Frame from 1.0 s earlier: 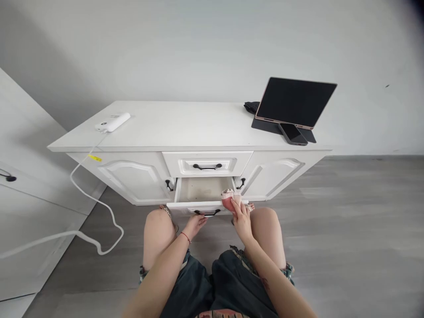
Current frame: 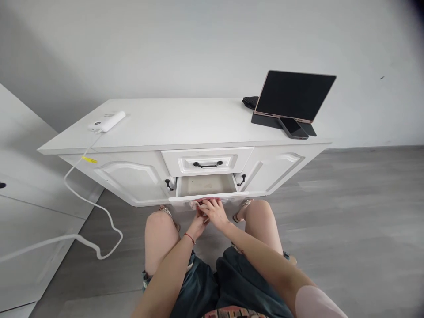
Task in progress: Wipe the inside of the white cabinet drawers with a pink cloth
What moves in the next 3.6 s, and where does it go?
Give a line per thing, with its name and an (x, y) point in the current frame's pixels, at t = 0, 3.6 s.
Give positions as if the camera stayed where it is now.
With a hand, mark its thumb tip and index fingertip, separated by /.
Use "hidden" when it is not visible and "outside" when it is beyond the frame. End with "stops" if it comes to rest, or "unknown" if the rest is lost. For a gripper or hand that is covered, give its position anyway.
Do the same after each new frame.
pink cloth: (201, 204) (269, 186)
left hand: (209, 215)/(206, 206) (205, 192)/(202, 193)
right hand: (205, 212)/(197, 207) (273, 187)/(274, 188)

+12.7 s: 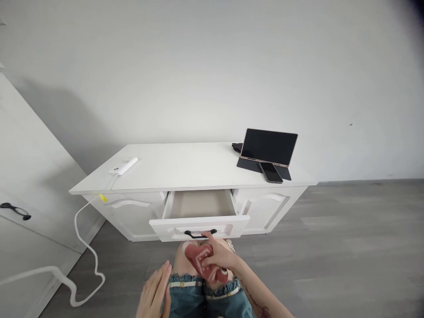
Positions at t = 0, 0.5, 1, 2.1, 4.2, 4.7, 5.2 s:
pink cloth: (202, 261) (204, 273) (229, 269) (181, 203) hidden hidden hidden
white drawer with black handle: (200, 216) (199, 223) (199, 225) hidden hidden (198, 226) (198, 228)
right hand: (204, 265)/(201, 235) (207, 281)/(199, 247) (237, 275)/(218, 245) (182, 205)/(177, 205) unknown

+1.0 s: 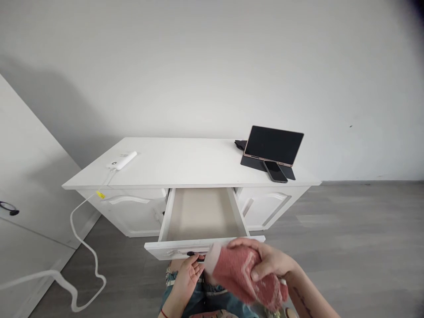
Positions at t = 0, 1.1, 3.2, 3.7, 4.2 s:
pink cloth: (242, 274) (182, 201) hidden hidden hidden
right hand: (252, 281)/(228, 247) (183, 203)/(178, 203) unknown

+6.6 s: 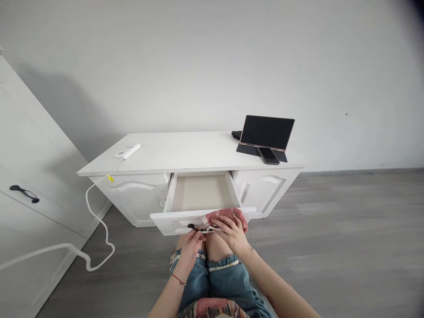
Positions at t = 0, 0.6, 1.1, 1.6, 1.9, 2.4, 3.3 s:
pink cloth: (225, 217) (238, 226) (199, 232) (182, 224) (215, 218) (250, 219) (259, 235)
white drawer with black handle: (202, 203) (203, 204) (203, 202) (203, 202) (203, 202) (206, 202) (203, 187)
left hand: (201, 231)/(201, 230) (201, 231)/(202, 229) (197, 239)/(196, 236) (173, 256)/(171, 258) (185, 240)/(186, 237) (199, 225)/(197, 224) (200, 199)/(197, 200)
right hand: (219, 231)/(211, 228) (236, 230)/(242, 223) (199, 228)/(198, 231) (179, 225)/(176, 224) (213, 222)/(205, 219) (248, 223)/(239, 216) (250, 237)/(252, 228)

